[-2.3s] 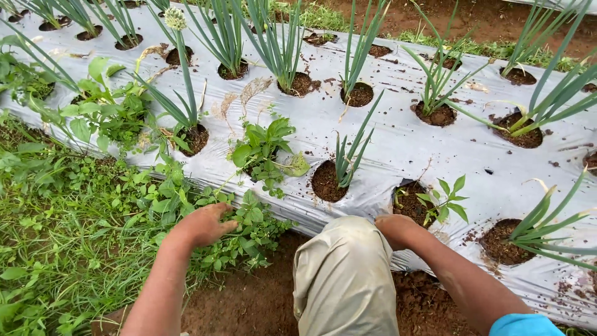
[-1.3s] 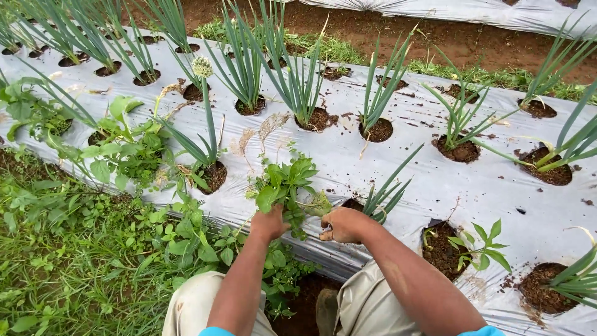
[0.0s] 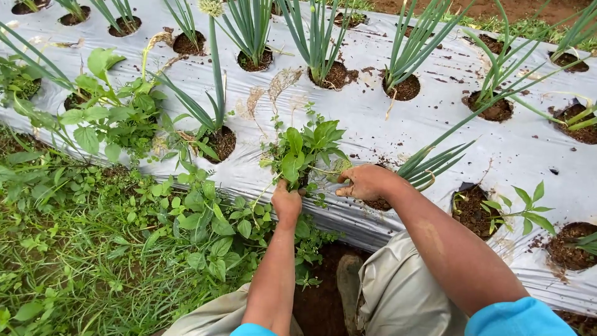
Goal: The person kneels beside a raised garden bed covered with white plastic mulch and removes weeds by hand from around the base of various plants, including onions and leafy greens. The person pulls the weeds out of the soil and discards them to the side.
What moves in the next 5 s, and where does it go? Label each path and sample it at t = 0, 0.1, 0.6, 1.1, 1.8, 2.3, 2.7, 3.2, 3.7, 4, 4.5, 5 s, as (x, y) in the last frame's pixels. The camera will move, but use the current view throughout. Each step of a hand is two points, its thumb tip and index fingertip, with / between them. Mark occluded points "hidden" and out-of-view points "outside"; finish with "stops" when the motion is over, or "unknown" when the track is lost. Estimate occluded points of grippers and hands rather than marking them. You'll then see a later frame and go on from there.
small weed sprig with oval leaves: hidden hidden hidden hidden hidden hidden hidden hidden (280, 180) (286, 195) (286, 190) (258, 191)
left hand: (296, 196)/(294, 190) (295, 196)/(294, 189) (291, 184)/(291, 183) (298, 194)/(294, 188) (295, 196)/(290, 190) (297, 195)/(290, 187) (296, 192)/(289, 186) (291, 187)/(285, 185) (272, 172)/(262, 175) (289, 200)/(281, 182) (286, 189)/(281, 182) (266, 183)/(257, 179)
right hand: (335, 192)/(343, 184) (332, 190)/(338, 181) (310, 185)/(318, 180) (318, 191)/(326, 179) (329, 201)/(328, 188) (332, 202)/(326, 191) (332, 201)/(327, 190) (329, 202)/(325, 190) (331, 197)/(327, 189) (333, 200)/(334, 186) (328, 201)/(330, 188) (326, 204)/(325, 189)

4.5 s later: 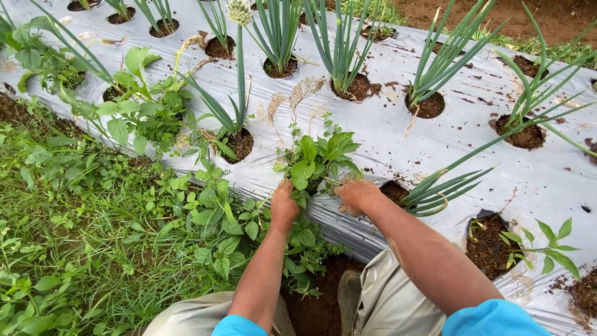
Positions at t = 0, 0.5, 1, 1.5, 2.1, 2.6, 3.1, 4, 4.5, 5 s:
small weed sprig with oval leaves: (298, 196) (270, 194) (276, 197) hidden hidden hidden hidden hidden hidden hidden
small-leaved weed tuft: hidden (284, 158) (284, 158) (284, 158) (285, 154) (284, 170) (238, 179) hidden hidden hidden
small leafy weed clump: hidden hidden hidden hidden hidden hidden (287, 149) (287, 149) (286, 152) (269, 177)
left hand: (298, 195)/(294, 188) (279, 187)/(271, 182) (283, 198)/(274, 196) (299, 178)/(295, 171) (298, 179)/(297, 176) (301, 183)/(297, 184) (250, 187)/(239, 186) (292, 173)/(291, 172) (286, 174)/(287, 176) (279, 182)/(275, 177)
right hand: (338, 211)/(342, 198) (335, 214)/(336, 199) (332, 212)/(330, 197) (331, 210)/(328, 195) (330, 210)/(330, 194) (330, 210)/(329, 196) (323, 210)/(322, 195) (321, 207)/(321, 195) (323, 207)/(323, 193) (320, 210)/(318, 194)

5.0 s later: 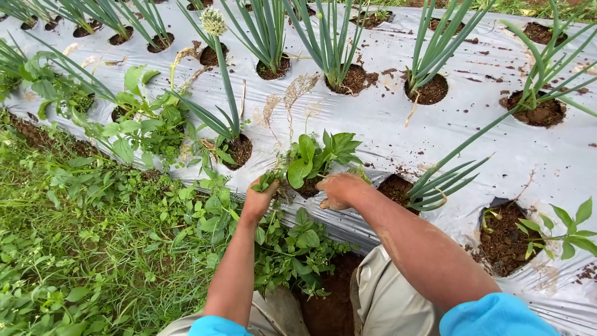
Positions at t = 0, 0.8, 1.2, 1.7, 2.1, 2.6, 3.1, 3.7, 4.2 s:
wispy weed with tiny leaves: (293, 151) (278, 127) (303, 114) (317, 117) (293, 128) (253, 153) hidden hidden hidden
left hand: (280, 184)/(277, 178) (294, 166)/(296, 147) (308, 167)/(314, 150) (315, 164)/(318, 153) (287, 156)/(289, 146) (267, 175)/(267, 162) (289, 165)/(293, 159) (300, 171)/(300, 171) (300, 170)/(301, 177)
right hand: (322, 208)/(320, 192) (332, 203)/(332, 190) (335, 204)/(338, 192) (334, 203)/(344, 193) (332, 205)/(339, 193) (329, 206)/(335, 191) (327, 205)/(337, 190) stops

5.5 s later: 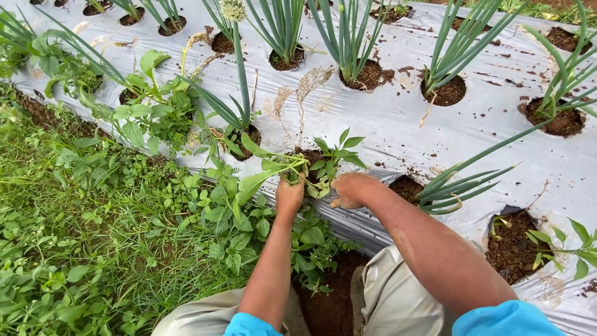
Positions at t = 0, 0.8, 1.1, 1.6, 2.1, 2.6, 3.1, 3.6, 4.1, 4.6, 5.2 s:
broad-leaved weed with root ball: (275, 166) (284, 179) (282, 183) (279, 191) (286, 211) outside outside outside outside hidden hidden
left hand: (309, 179)/(298, 182) (297, 193)/(296, 185) (299, 194)/(297, 201) (296, 196)/(296, 200) (305, 185)/(299, 174) (456, 235)/(465, 209) outside outside (440, 267)/(430, 249) (295, 187)/(294, 180) (335, 155)/(327, 154)
right hand: (332, 207)/(340, 194) (332, 207)/(341, 193) (330, 206)/(341, 194) (329, 206)/(336, 192) (317, 180)/(329, 158) (512, 242)/(502, 240) outside outside outside/(579, 321) (366, 189)/(368, 183) (369, 168)/(378, 160)

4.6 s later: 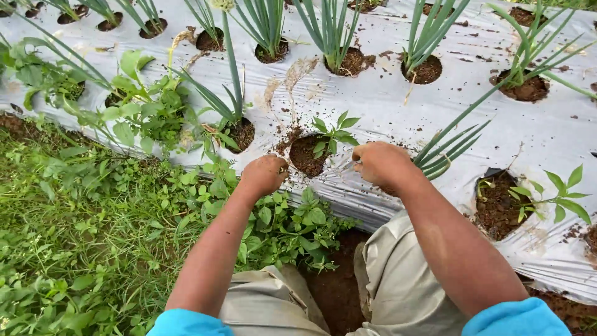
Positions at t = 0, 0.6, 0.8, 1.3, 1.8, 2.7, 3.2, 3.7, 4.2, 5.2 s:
left hand: (288, 173)/(286, 167) (323, 142)/(315, 143) (321, 139)/(317, 138) (302, 151)/(300, 150) (305, 159)/(305, 157) (307, 144)/(306, 142) (309, 159)/(308, 156) (298, 159)/(295, 157) (311, 164)/(305, 164) (375, 188)/(376, 191)
right hand: (354, 166)/(356, 161) (356, 148)/(364, 141) (353, 145)/(364, 140) (353, 150)/(364, 145) (352, 152)/(363, 145) (356, 158)/(363, 154) (356, 159)/(363, 155) (360, 163)/(367, 157) (358, 163)/(367, 154) (375, 182)/(377, 170)

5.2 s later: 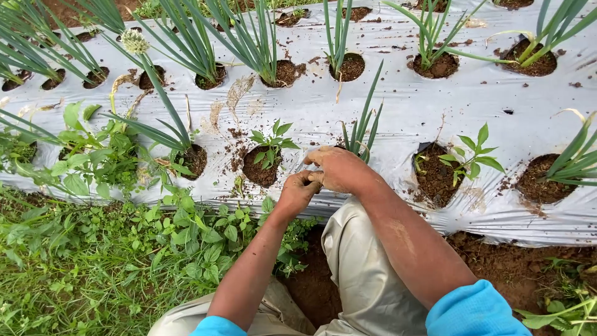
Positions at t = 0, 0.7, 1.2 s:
left hand: (320, 183)/(321, 186) (362, 183)/(362, 193) (326, 227)/(324, 206)
right hand: (308, 177)/(311, 166) (422, 219)/(417, 215) (462, 263)/(473, 240)

